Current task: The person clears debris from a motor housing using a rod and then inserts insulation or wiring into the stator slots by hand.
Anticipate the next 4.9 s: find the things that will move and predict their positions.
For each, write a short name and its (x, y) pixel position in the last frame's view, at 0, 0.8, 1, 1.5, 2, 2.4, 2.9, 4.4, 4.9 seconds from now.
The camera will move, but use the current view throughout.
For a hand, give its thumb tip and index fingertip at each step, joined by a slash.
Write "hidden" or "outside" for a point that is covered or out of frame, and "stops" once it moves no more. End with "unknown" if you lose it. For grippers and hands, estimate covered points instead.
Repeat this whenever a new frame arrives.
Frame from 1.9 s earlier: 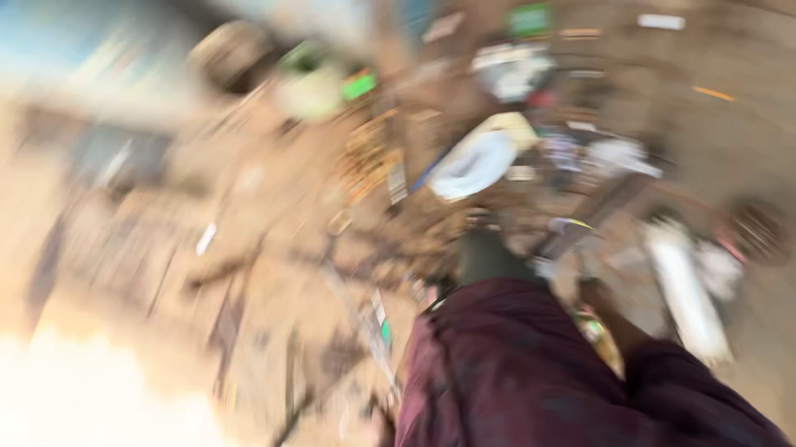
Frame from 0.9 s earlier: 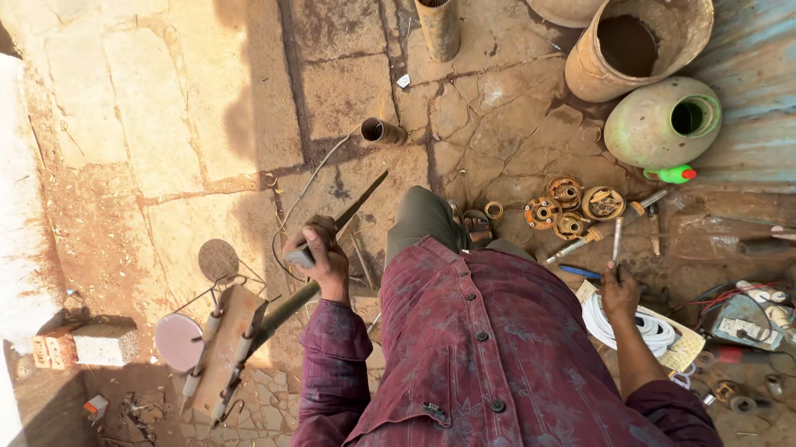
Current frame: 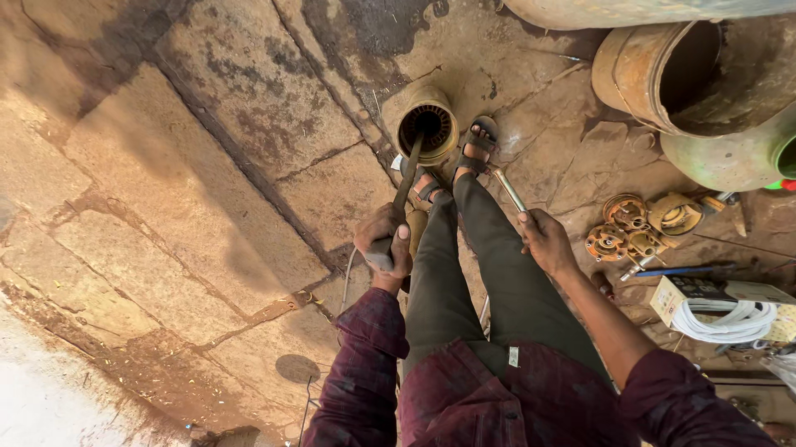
long dark metal file with handle: (400, 199) (409, 207) (417, 207) (458, 248) (472, 254) (477, 255) (483, 250) (512, 320) (521, 276)
short shiny steel rod: (512, 196) (490, 167) (448, 173) (514, 222) (540, 206) (490, 221) (514, 206) (525, 248) (502, 225)
left hand: (406, 218)/(395, 234) (415, 236)/(404, 246) (423, 227)/(412, 233) (451, 295)/(432, 305) (467, 290)/(452, 298) (476, 294)/(465, 297) (478, 276)/(467, 285) (506, 362)/(484, 364) (516, 292)/(501, 297)
right hand: (520, 210)/(518, 226) (497, 183)/(493, 200) (451, 185)/(449, 198) (514, 237)/(510, 251) (544, 226)/(529, 237) (489, 241)/(488, 248) (513, 224)/(511, 234) (518, 259)/(511, 268) (504, 238)/(497, 243)

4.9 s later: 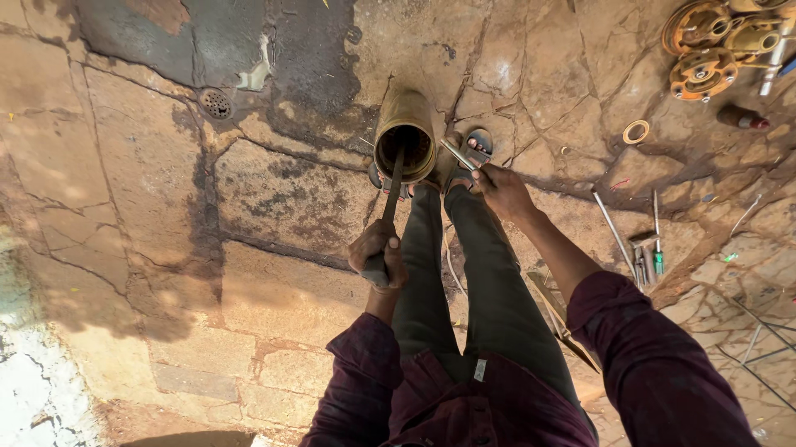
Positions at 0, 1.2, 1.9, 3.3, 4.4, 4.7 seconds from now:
long dark metal file with handle: (389, 214) (418, 176) (417, 107) (441, 150) (448, 159) (441, 165)
short shiny steel rod: (463, 159) (483, 139) (493, 189) (506, 140) (502, 112) (441, 152)
left hand: (391, 231)/(390, 244) (431, 183)/(424, 196) (442, 100)/(428, 104) (440, 176)/(431, 191) (444, 187)/(436, 202) (438, 189)/(430, 202)
right hand: (473, 169)/(481, 176) (485, 152)/(480, 159) (493, 204)/(490, 222) (506, 155)/(506, 164) (509, 127)/(505, 137) (447, 162)/(447, 161)

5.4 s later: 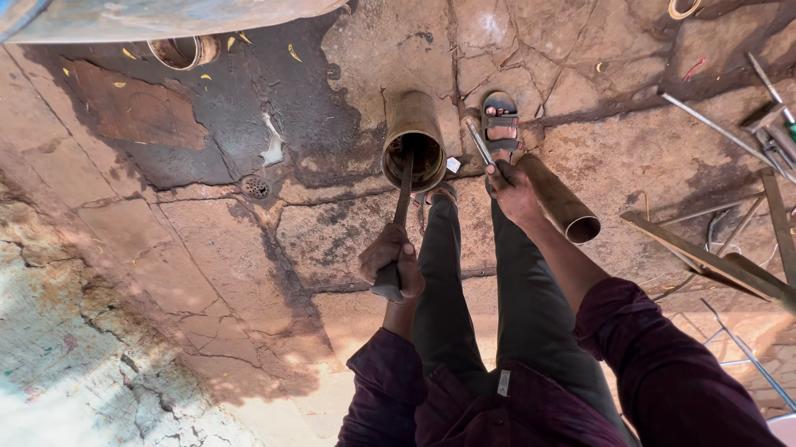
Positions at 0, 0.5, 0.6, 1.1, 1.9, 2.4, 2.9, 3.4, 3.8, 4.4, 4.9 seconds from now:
long dark metal file with handle: (399, 221) (402, 215) (400, 208) (398, 245) (406, 223) (416, 191) (411, 190) (406, 184) (422, 187) (448, 181) (438, 173)
short shiny steel rod: (483, 149) (477, 152) (472, 152) (449, 150) (508, 93) (485, 152) (435, 179) (524, 156) (540, 123) (533, 157) (499, 165)
left hand: (401, 240)/(400, 258) (405, 227)/(399, 247) (405, 221)/(395, 235) (411, 269)/(408, 284) (410, 247)/(400, 265) (425, 205)/(417, 217) (422, 199)/(412, 210) (403, 215)/(390, 232) (425, 225)/(410, 244) (449, 206)/(427, 228) (426, 206)/(413, 219)
right hand: (486, 165)/(489, 182) (483, 168)/(490, 183) (479, 168)/(488, 183) (468, 160)/(466, 174) (517, 117)/(504, 127) (493, 173)/(498, 186) (444, 198)/(445, 194) (524, 174)/(526, 192) (498, 146)/(491, 146) (529, 175)/(518, 196) (505, 184)/(500, 199)

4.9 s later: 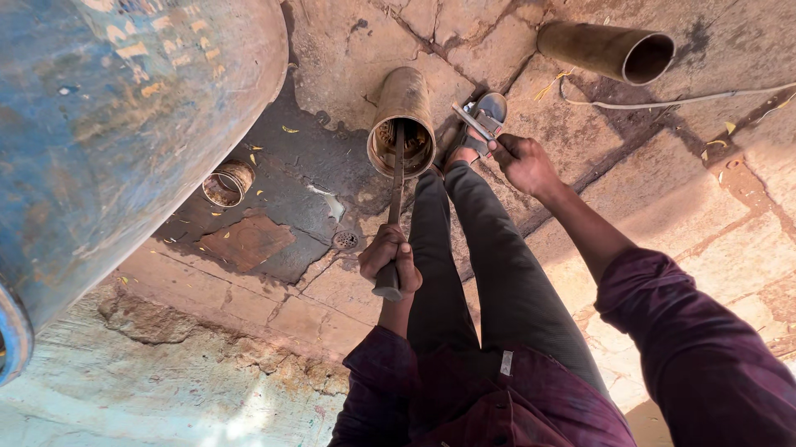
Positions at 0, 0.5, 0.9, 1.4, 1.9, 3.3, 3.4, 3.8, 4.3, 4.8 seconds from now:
long dark metal file with handle: (396, 209) (402, 206) (394, 225) (401, 198) (410, 194) (436, 190) (441, 175) (445, 169) (458, 191) (456, 188)
short shiny steel rod: (476, 127) (461, 156) (482, 156) (489, 108) (497, 156) (497, 169) (489, 177) (526, 109) (534, 153) (536, 137)
left hand: (402, 244)/(402, 258) (415, 229)/(404, 249) (403, 262)/(398, 276) (407, 215)/(408, 228) (418, 225)/(410, 246) (442, 226)/(429, 242) (450, 194)/(435, 210) (454, 183)/(436, 200) (457, 223)/(443, 239) (457, 228)/(444, 243)
right hand: (493, 141)/(502, 153) (473, 179)/(483, 182) (495, 178)/(501, 190) (499, 122)/(500, 144) (508, 177)/(512, 190) (500, 192)/(499, 210) (494, 198)/(494, 213) (509, 127)/(503, 121) (535, 172)/(530, 193) (520, 145)/(507, 148)

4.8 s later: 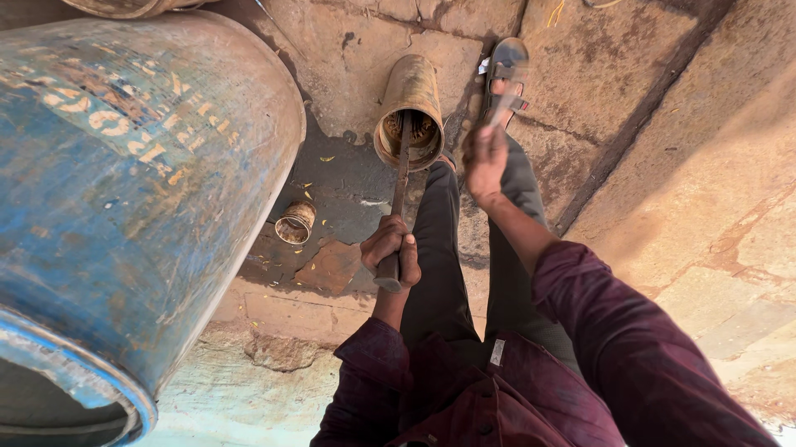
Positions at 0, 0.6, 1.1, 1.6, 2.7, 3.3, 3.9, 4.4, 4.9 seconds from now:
long dark metal file with handle: (398, 201) (400, 180) (393, 213) (396, 215) (414, 202) (420, 210) (369, 210) (378, 204) (372, 192)
short shiny steel rod: (499, 112) (496, 78) (492, 116) (481, 139) (517, 82) (435, 95) (465, 134) (411, 167) (452, 117)
rusty cylindrical motor housing with slotted stator: (409, 115) (409, 115) (409, 115) (409, 115) (409, 115) (420, 134) (397, 120) stops
left hand: (408, 239)/(402, 255) (412, 203)/(404, 220) (404, 244)/(396, 261) (403, 252)/(395, 269) (424, 228)/(411, 246) (444, 226)/(431, 249) (375, 239)/(378, 261) (387, 243)/(387, 257) (382, 204)/(381, 219)
right hand: (482, 127)/(476, 133) (506, 115)/(502, 131) (501, 150)/(504, 162) (486, 162)/(489, 180) (482, 115)/(499, 123) (444, 138)/(447, 125) (471, 157)/(482, 173) (431, 182)/(442, 182) (463, 130)/(474, 144)

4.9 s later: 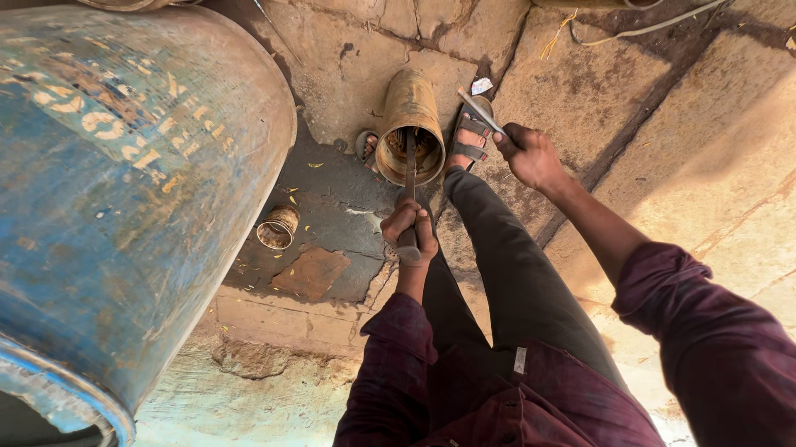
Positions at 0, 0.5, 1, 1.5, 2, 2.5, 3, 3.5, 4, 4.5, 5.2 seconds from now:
long dark metal file with handle: (409, 194) (413, 205) (410, 203) (438, 195) (438, 193) (445, 201) (434, 178) (432, 175) (432, 176) (432, 172) (429, 201)
short shiny steel rod: (485, 118) (474, 139) (483, 116) (482, 159) (496, 139) (437, 189) (480, 190) (481, 164) (482, 164) (546, 56) (506, 140)
left hand: (421, 207)/(418, 223) (425, 229)/(418, 254) (424, 237)/(422, 255) (455, 210)/(439, 231) (452, 230)/(433, 249) (455, 227)/(445, 246) (445, 193)/(436, 215) (443, 185)/(437, 206) (442, 186)/(438, 208) (444, 183)/(439, 201) (442, 227)/(429, 249)
right hand: (498, 132)/(506, 147) (494, 153)/(499, 160) (510, 129)/(511, 143) (502, 178)/(506, 184) (513, 168)/(512, 181) (457, 193)/(459, 200) (498, 199)/(503, 210) (503, 177)/(505, 186) (505, 178)/(509, 191) (554, 92)/(537, 112) (520, 163)/(516, 180)

